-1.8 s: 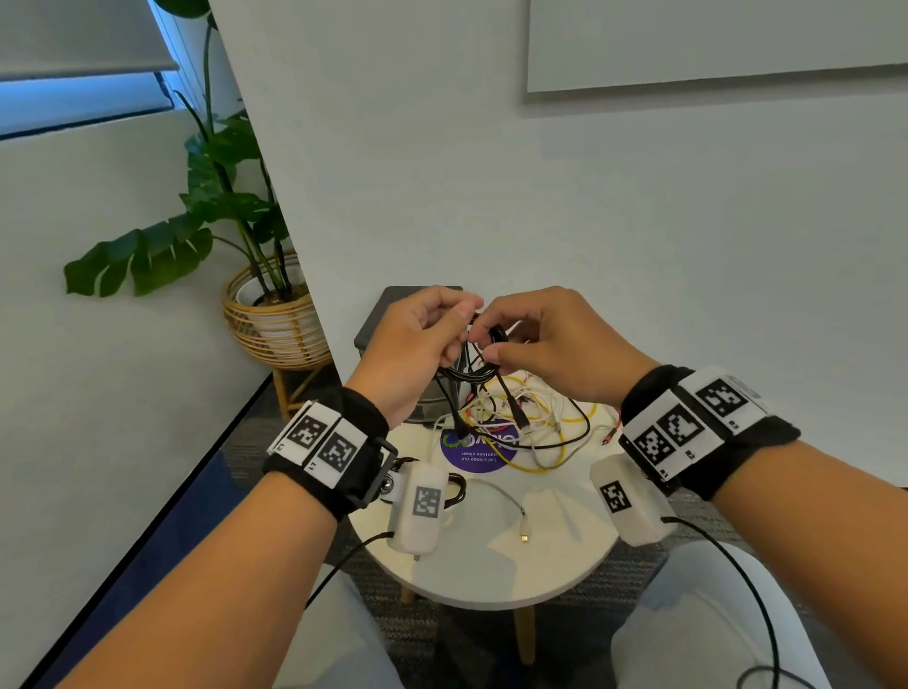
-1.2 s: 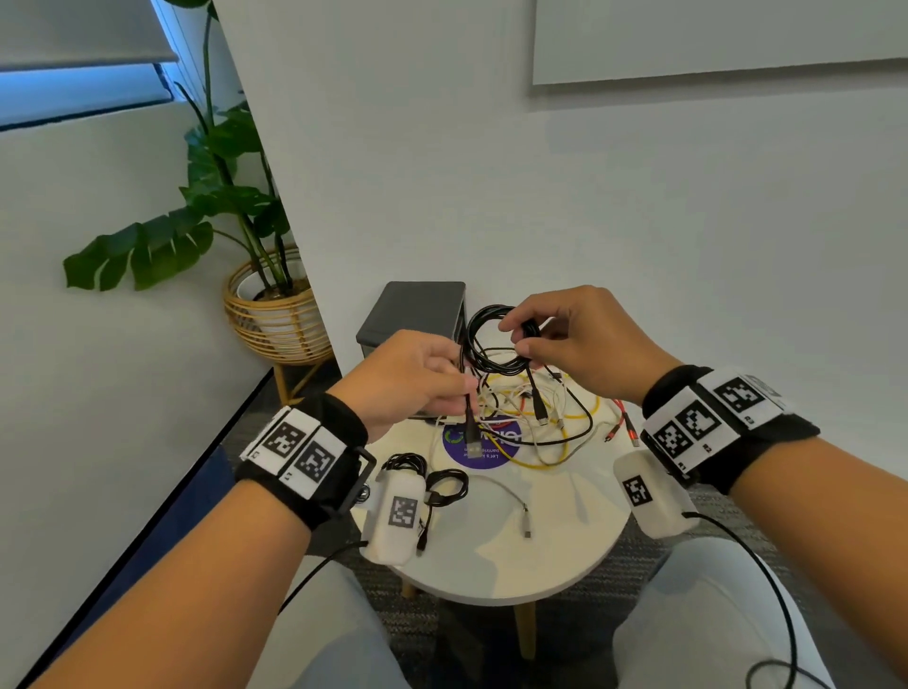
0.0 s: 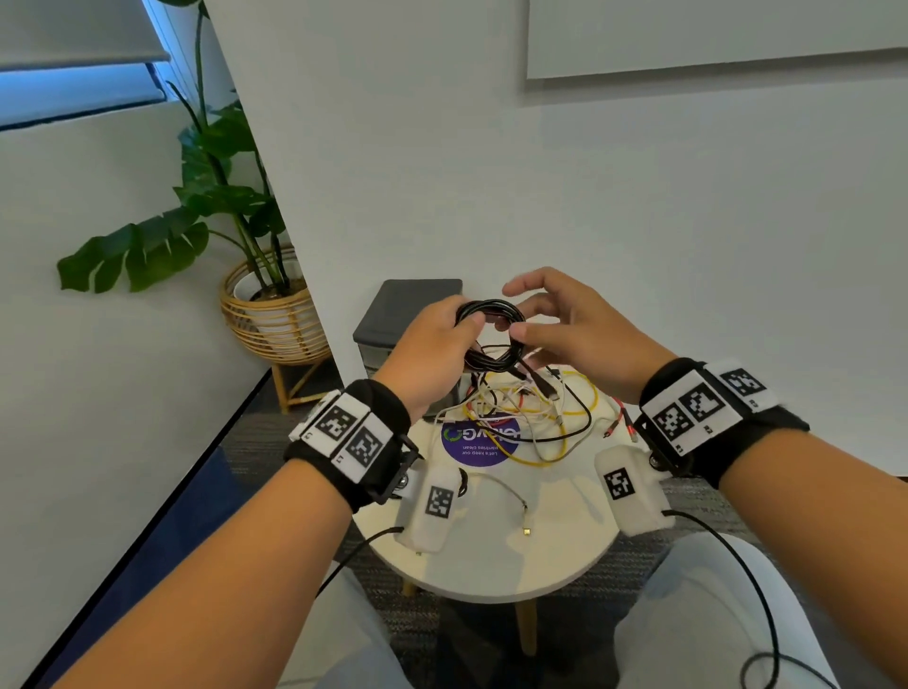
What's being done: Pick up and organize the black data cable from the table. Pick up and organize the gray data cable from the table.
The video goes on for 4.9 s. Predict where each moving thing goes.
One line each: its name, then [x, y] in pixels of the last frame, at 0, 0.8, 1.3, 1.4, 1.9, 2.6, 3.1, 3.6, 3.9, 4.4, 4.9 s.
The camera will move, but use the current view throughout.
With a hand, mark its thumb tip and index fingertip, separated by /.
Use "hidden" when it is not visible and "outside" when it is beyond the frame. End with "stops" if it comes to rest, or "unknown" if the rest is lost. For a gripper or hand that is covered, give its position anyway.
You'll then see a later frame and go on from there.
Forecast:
black coiled data cable: [491, 337] [454, 347] [459, 355] [458, 357] [390, 423] [381, 439] stops
small black coiled cable: [461, 483] [461, 483] [461, 483] [461, 483] [461, 483] [461, 483] [461, 483] [461, 483] [461, 483] [461, 483] [477, 493]
gray data cable: [488, 436] [488, 436] [488, 436] [488, 436] [488, 436] [488, 436] [488, 436] [485, 392] [501, 303] [524, 241] [537, 248]
left hand: [478, 315]/[492, 324] [431, 318]/[465, 314] [442, 346]/[456, 342] [443, 358]/[455, 343] [377, 421]/[386, 413] [369, 424]/[379, 413] [376, 401]/[381, 410] [467, 410]/[459, 414] [472, 360]/[469, 376] [456, 326]/[469, 357] [491, 478]/[476, 446]
right hand: [514, 335]/[506, 300] [503, 329]/[483, 332] [477, 360]/[475, 365] [476, 362]/[480, 370] [399, 443]/[408, 433] [402, 451]/[410, 438] [418, 404]/[412, 405] [490, 394]/[494, 399] [515, 290]/[516, 301] [567, 209]/[562, 229] [580, 199]/[564, 222]

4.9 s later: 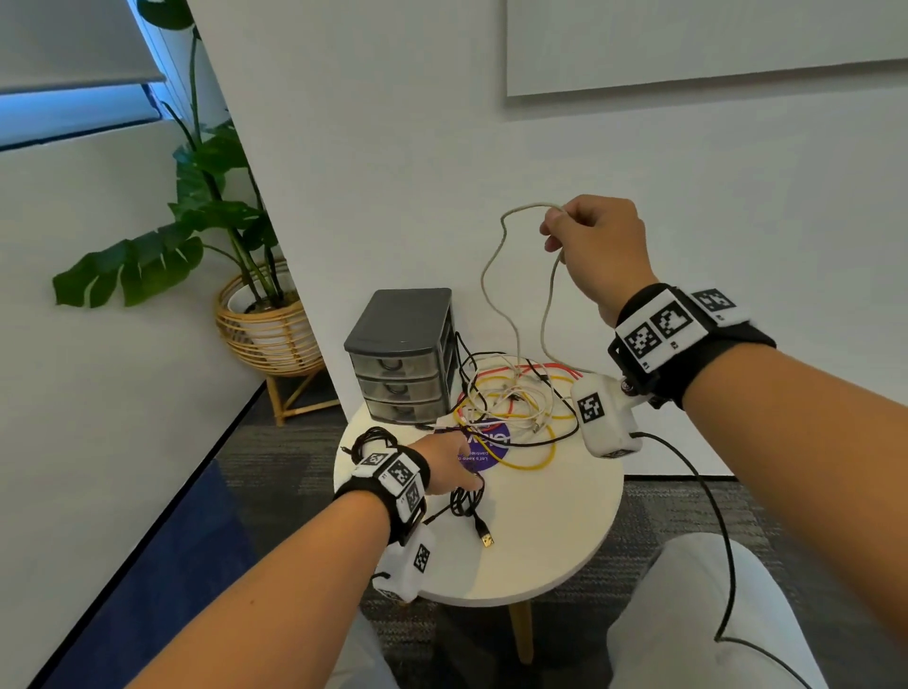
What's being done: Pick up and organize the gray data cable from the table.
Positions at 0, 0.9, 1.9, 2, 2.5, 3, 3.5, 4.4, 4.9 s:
small black coiled cable: [465, 497] [438, 484] stops
gray data cable: [511, 256] [469, 258] [417, 321] [408, 335] [440, 273] [429, 290] [449, 275] [452, 291] [435, 313]
left hand: [481, 482]/[466, 451] [449, 331]/[435, 291] [382, 247]/[403, 244] [389, 248]/[400, 239] [435, 240]/[485, 255] [420, 231]/[437, 218] [446, 234]/[498, 261] [442, 272]/[490, 292] [434, 260]/[457, 272]
right hand: [556, 209]/[542, 231] [495, 224]/[487, 248] [457, 379]/[483, 402] [429, 385]/[466, 407] [484, 237]/[500, 273] [452, 318]/[475, 352] [472, 228]/[499, 243] [484, 229]/[517, 248] [453, 353]/[480, 369]

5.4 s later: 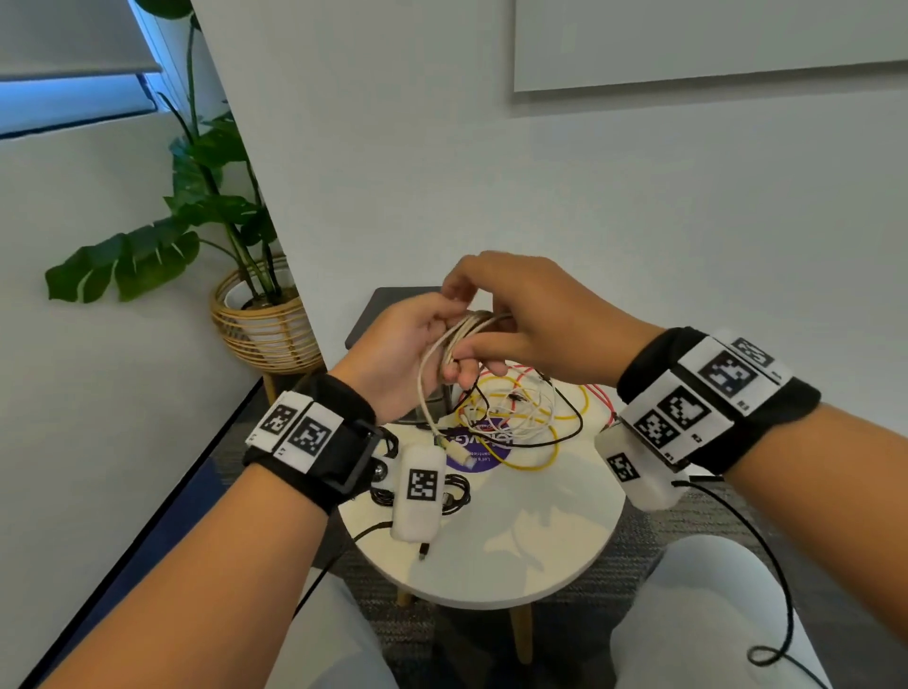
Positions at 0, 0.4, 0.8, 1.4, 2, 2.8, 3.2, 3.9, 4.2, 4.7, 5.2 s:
gray data cable: [460, 344] [478, 354] [471, 356] [484, 342] [475, 338] [466, 330] [454, 362] [458, 360] [470, 355] [483, 331] [488, 325]
left hand: [462, 311]/[495, 328] [473, 303]/[487, 325] [457, 305]/[475, 324] [458, 292]/[461, 276] [459, 290]/[467, 274] [438, 292]/[463, 294] [440, 312]/[452, 329] [456, 303]/[461, 330] [455, 307]/[472, 321] [455, 340]/[463, 346] [464, 307]/[455, 307]
right hand: [456, 343]/[452, 304] [475, 319]/[498, 337] [476, 331]/[442, 304] [490, 304]/[487, 324] [482, 355]/[480, 349] [460, 341]/[479, 366] [480, 382]/[514, 398] [473, 354]/[469, 344] [473, 343]/[469, 342] [504, 328]/[494, 324] [504, 327]/[497, 321]

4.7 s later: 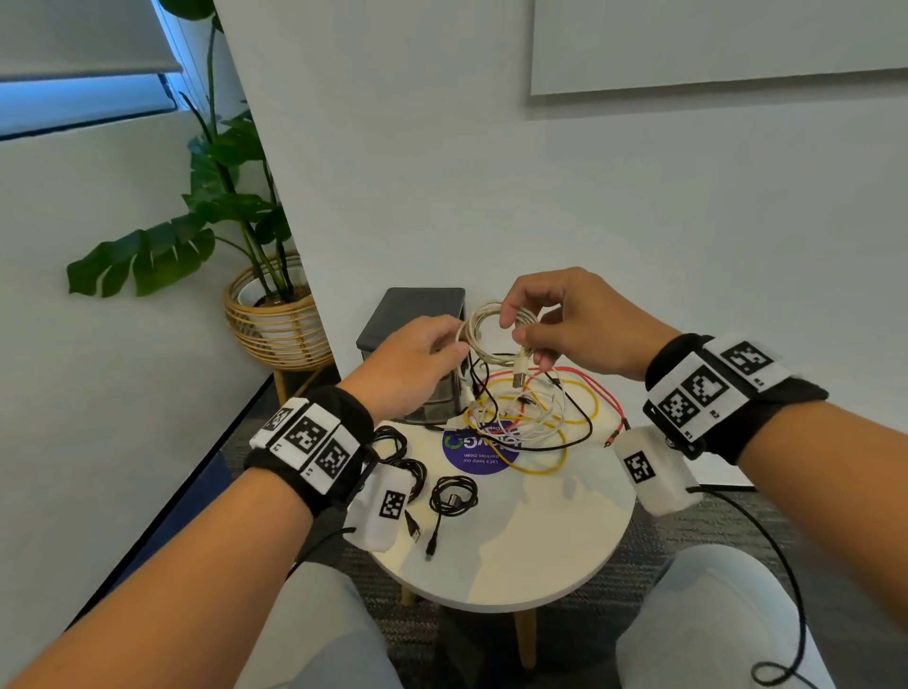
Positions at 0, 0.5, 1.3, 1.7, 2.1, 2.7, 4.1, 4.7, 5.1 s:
gray data cable: [495, 334] [501, 328] [507, 342] [505, 350] [484, 344] [474, 347] [467, 367] [497, 338] [500, 356]
left hand: [467, 342]/[475, 348] [476, 310]/[468, 309] [492, 343]/[486, 297] [492, 358]/[494, 321] [473, 352]/[475, 326] [459, 338]/[466, 320] [468, 362]/[478, 331] [468, 321]/[486, 342] [475, 361]/[490, 381]
right hand: [517, 331]/[507, 327] [516, 330]/[509, 324] [535, 343]/[509, 339] [518, 399]/[497, 369] [491, 396]/[489, 381] [514, 329]/[512, 333] [496, 366]/[483, 353] [516, 328]/[509, 325] [514, 344]/[507, 340]

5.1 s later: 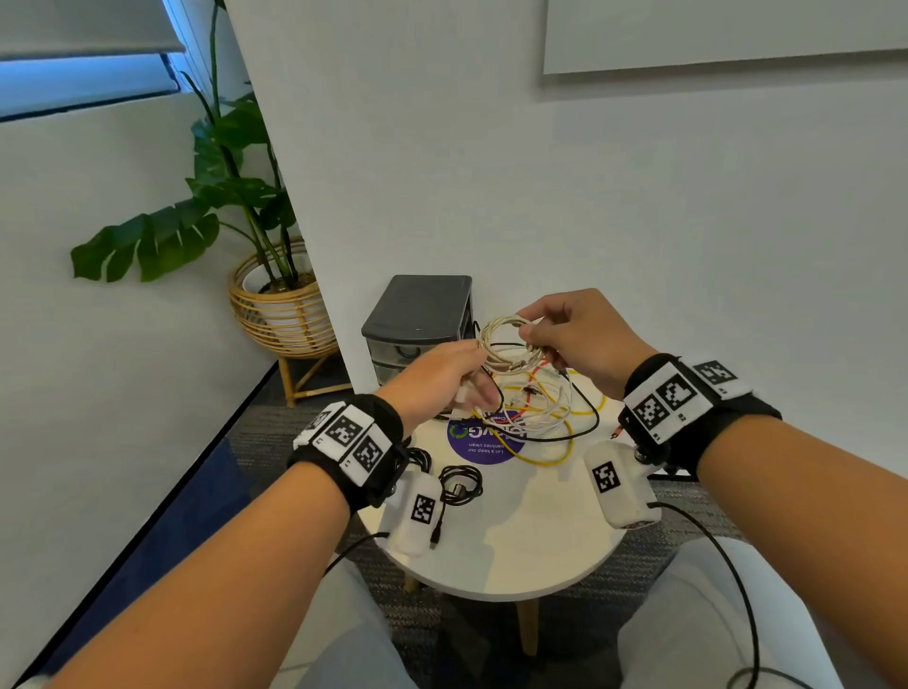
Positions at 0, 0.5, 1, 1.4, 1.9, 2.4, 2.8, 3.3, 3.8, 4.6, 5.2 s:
gray data cable: [508, 345] [493, 351] [452, 424] [443, 464] [451, 466] stops
white data cable: [539, 399] [539, 399] [539, 399] [539, 399] [539, 399] [548, 392] [541, 314] [511, 300] [458, 330] [495, 325] [506, 305]
left hand: [482, 349]/[497, 370] [484, 330]/[499, 328] [441, 412]/[441, 405] [441, 448]/[437, 447] [494, 403]/[497, 395] [522, 450]/[523, 430] [509, 321]/[505, 335] [458, 271]/[472, 283] [421, 284]/[434, 303] [463, 270]/[489, 292] [461, 257]/[485, 284]
right hand: [522, 333]/[515, 329] [507, 337]/[499, 330] [476, 428]/[467, 418] [466, 470]/[459, 461] [561, 415]/[539, 399] [548, 422]/[561, 430] [559, 297]/[557, 314] [590, 252]/[589, 280] [590, 271]/[628, 307] [513, 295]/[502, 301] [579, 307]/[564, 327]

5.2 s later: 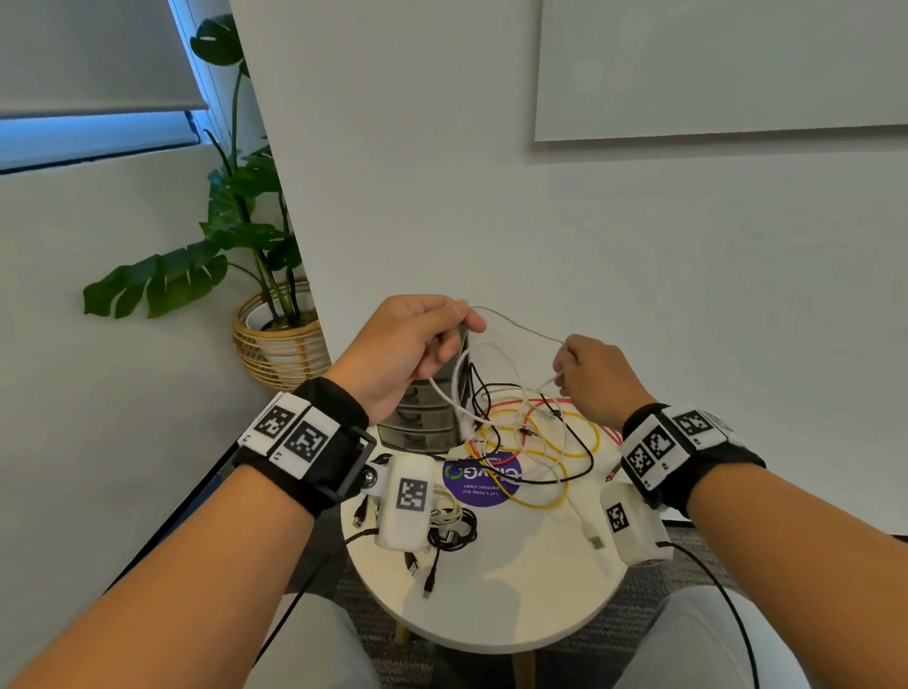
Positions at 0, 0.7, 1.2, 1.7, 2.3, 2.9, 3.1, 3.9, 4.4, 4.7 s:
white data cable: [497, 355] [524, 312] [556, 289] [559, 322] [509, 225] [543, 276] [502, 304] [475, 326] [449, 350] [472, 322]
left hand: [458, 306]/[479, 331] [434, 244]/[470, 244] [474, 267]/[508, 260] [460, 322]/[478, 337] [404, 202]/[451, 185] [469, 268]/[508, 296] [477, 280]/[501, 310] [468, 325]/[501, 340] [435, 296]/[447, 275] [460, 308]/[486, 338]
right hand: [570, 352]/[556, 371] [620, 365]/[601, 377] [636, 363]/[613, 367] [600, 276]/[593, 269] [627, 377]/[609, 377] [574, 373]/[570, 286] [502, 309]/[489, 304] [485, 319]/[500, 337] [474, 382]/[499, 414] [491, 285]/[513, 310]

